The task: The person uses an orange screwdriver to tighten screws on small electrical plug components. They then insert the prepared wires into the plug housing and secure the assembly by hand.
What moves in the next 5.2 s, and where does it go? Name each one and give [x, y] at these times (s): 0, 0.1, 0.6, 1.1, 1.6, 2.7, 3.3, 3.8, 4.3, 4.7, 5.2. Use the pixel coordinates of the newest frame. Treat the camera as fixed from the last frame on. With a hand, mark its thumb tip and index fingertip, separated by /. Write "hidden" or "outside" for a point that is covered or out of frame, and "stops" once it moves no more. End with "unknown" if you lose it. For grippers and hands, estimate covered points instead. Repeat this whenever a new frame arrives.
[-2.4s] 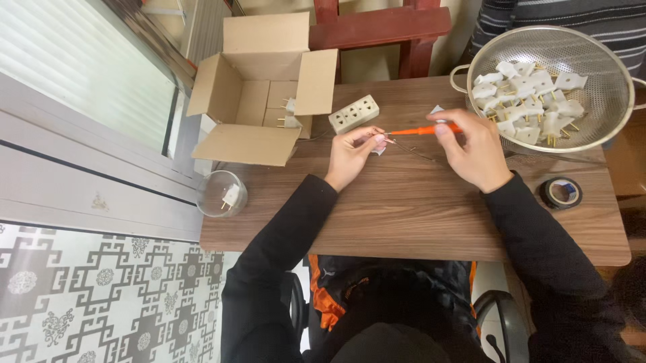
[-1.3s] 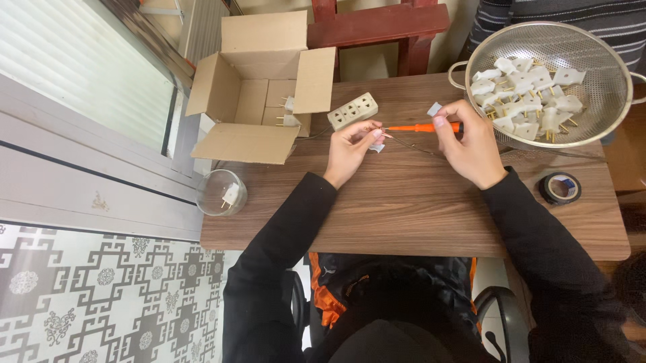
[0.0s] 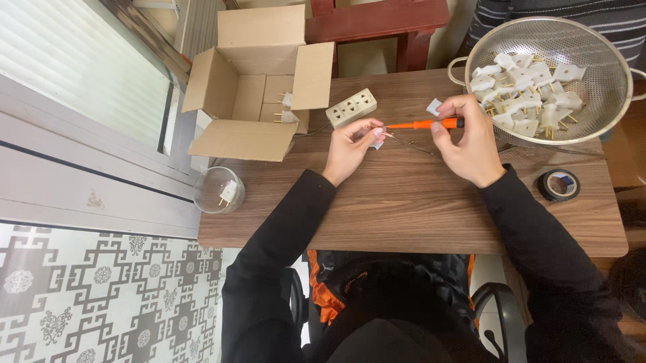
orange screwdriver: [424, 124] [424, 124] [425, 123] [428, 121] [412, 136] [410, 153] [419, 152] stops
thin dark electrical cable: [426, 150] [426, 150] [427, 150] [426, 151] [476, 152] [484, 156] [413, 170] stops
brass plug pin: [381, 128] [380, 128] [381, 128] [380, 129] [380, 131] [390, 133] [388, 135] [389, 134] [394, 138] [393, 137] [388, 128]
left hand: [381, 130]/[384, 123] [382, 130]/[383, 123] [383, 130]/[384, 123] [382, 130]/[384, 123] [389, 136]/[391, 132] [384, 130]/[386, 125] [391, 140]/[395, 135] [392, 140]/[392, 123] [393, 141]/[393, 128] [392, 139]/[394, 128] [387, 134]/[390, 122]
right hand: [436, 122]/[443, 110] [438, 116]/[441, 112] [438, 115]/[440, 111] [444, 113]/[446, 113] [394, 136]/[401, 126] [397, 155]/[401, 151] [398, 139]/[394, 142] [400, 138]/[398, 139] [401, 137]/[400, 139] [399, 139]/[399, 141] [393, 142]/[392, 128]

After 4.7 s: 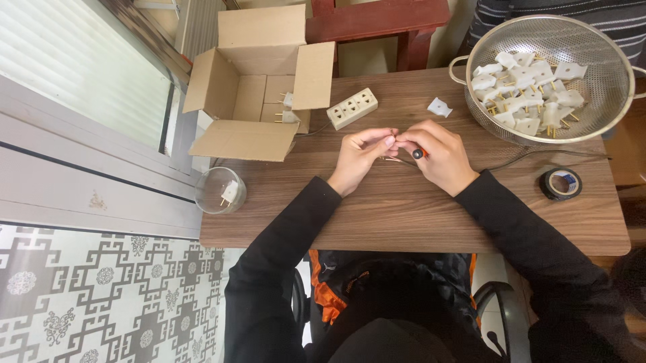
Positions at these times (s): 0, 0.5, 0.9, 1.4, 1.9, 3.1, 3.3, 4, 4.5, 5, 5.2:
orange screwdriver: [420, 153] [420, 152] [453, 122] [432, 134] [416, 135] [415, 129] stops
brass plug pin: [395, 137] [389, 128] [370, 114] [365, 113] [366, 115] [371, 119] [373, 122] [375, 122] [375, 123] [373, 120] [372, 118]
left hand: [394, 139]/[396, 128] [389, 134]/[392, 122] [370, 122]/[373, 109] [365, 121]/[369, 108] [365, 123]/[371, 110] [369, 121]/[370, 111] stops
right hand: [401, 139]/[401, 141] [395, 142]/[394, 128] [476, 112]/[446, 96] [431, 133]/[430, 126] [416, 137]/[420, 133] [415, 132]/[419, 126] [419, 130]/[425, 126] [426, 122]/[427, 115] [426, 124]/[427, 127] [423, 125]/[429, 115] [426, 123]/[433, 125]

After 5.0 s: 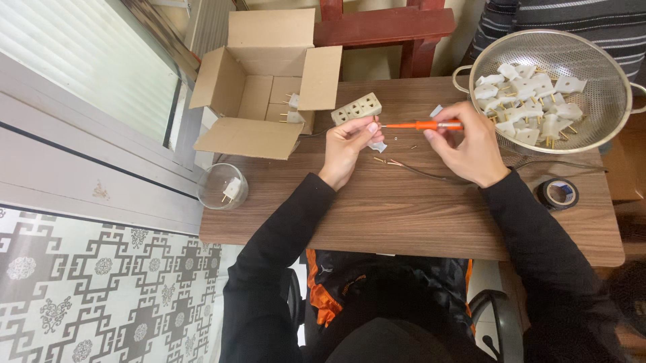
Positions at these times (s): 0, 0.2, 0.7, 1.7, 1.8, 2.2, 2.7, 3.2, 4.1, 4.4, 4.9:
orange screwdriver: [423, 125] [421, 129] [425, 124] [425, 126] [423, 125] [421, 127] [423, 127] [419, 126] [420, 124] [420, 126] [459, 103]
brass plug pin: [378, 123] [376, 121] [381, 125] [380, 125] [377, 122] [375, 122] [377, 122] [372, 117] [374, 120] [375, 120] [411, 132]
left hand: [376, 125]/[375, 116] [375, 125]/[374, 115] [379, 128]/[378, 118] [379, 128]/[378, 118] [375, 126]/[375, 116] [374, 126]/[374, 115] [374, 126]/[374, 116] [372, 123]/[371, 113] [373, 124]/[373, 114] [374, 125]/[373, 114] [406, 132]/[406, 134]
right hand: [426, 129]/[433, 119] [429, 127]/[436, 129] [434, 127]/[439, 115] [440, 119]/[436, 122] [429, 127]/[438, 114] [426, 128]/[431, 120] [436, 119]/[435, 129] [429, 128]/[435, 117] [429, 125]/[436, 115] [428, 130]/[432, 123] [467, 109]/[474, 107]

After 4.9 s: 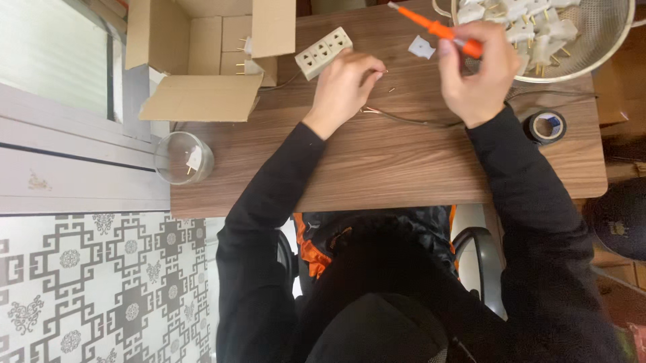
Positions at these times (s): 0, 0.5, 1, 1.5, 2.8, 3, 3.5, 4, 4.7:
orange screwdriver: [438, 29] [424, 41] [424, 54] [419, 46] [400, 68] [404, 65] [417, 66] [414, 80] [414, 76]
thin dark electrical cable: [422, 123] [422, 123] [414, 120] [412, 112] [466, 113] [467, 114] [400, 89] stops
brass plug pin: [365, 108] [365, 108] [358, 108] [354, 97] [374, 88] [376, 86] [348, 65] [351, 68] [351, 69]
left hand: [380, 73]/[380, 74] [377, 64]/[380, 61] [358, 109]/[354, 108] [360, 97]/[356, 99] [376, 94]/[379, 90] [378, 93]/[382, 87] [352, 74]/[357, 67] stops
right hand: [448, 36]/[456, 33] [428, 45]/[437, 41] [419, 51]/[430, 49] [419, 55]/[411, 48] [381, 82]/[390, 80] [379, 81]/[394, 77] [433, 69]/[414, 59] [423, 67]/[420, 76] [423, 63]/[426, 75]

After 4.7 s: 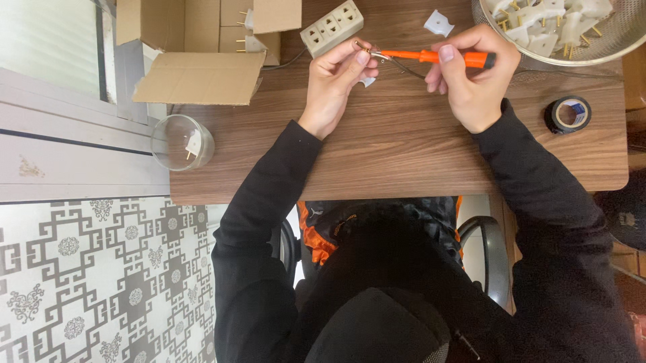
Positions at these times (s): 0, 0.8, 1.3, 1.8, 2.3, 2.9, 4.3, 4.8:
orange screwdriver: [432, 56] [422, 50] [425, 49] [423, 45] [423, 47] [423, 50] [392, 46] [417, 24]
thin dark electrical cable: [418, 75] [414, 73] [419, 75] [419, 73] [419, 73] [419, 77] [398, 71] [413, 72]
right hand: [443, 41]/[445, 56] [427, 53]/[429, 37] [454, 35]/[450, 32] [443, 50]/[454, 34] [444, 39]/[450, 34] [449, 45]/[450, 38] [404, 60]/[394, 38] [425, 40]/[424, 21]

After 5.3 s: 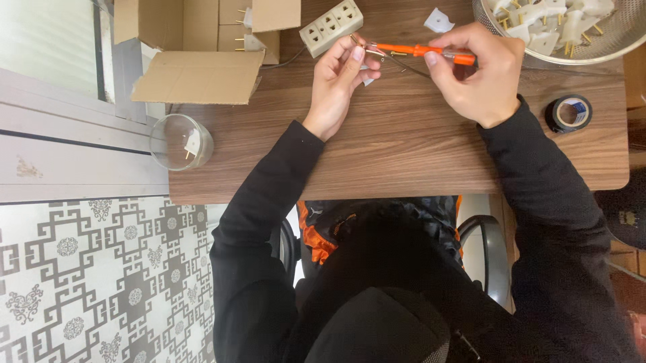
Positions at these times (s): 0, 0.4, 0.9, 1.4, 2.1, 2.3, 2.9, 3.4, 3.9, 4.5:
orange screwdriver: [422, 51] [422, 53] [423, 52] [428, 51] [429, 47] [452, 12] [397, 53] [433, 63] [429, 52] [426, 49]
thin dark electrical cable: [417, 73] [417, 73] [420, 79] [422, 81] [423, 82] [423, 82] [396, 75] [420, 85] stops
left hand: [361, 49]/[368, 49] [361, 50]/[368, 50] [364, 53]/[369, 49] [368, 55]/[372, 51] [368, 56]/[367, 48] [366, 51]/[359, 33] [369, 56]/[361, 38] [365, 53]/[362, 38] [364, 54]/[362, 39] [367, 53]/[364, 31]
right hand: [430, 49]/[438, 47] [431, 49]/[436, 48] [441, 41]/[436, 47] [444, 40]/[452, 34] [443, 40]/[448, 38] [464, 15]/[459, 4] [407, 56]/[397, 46] [448, 53]/[450, 56] [446, 40]/[450, 48] [438, 44]/[444, 42]

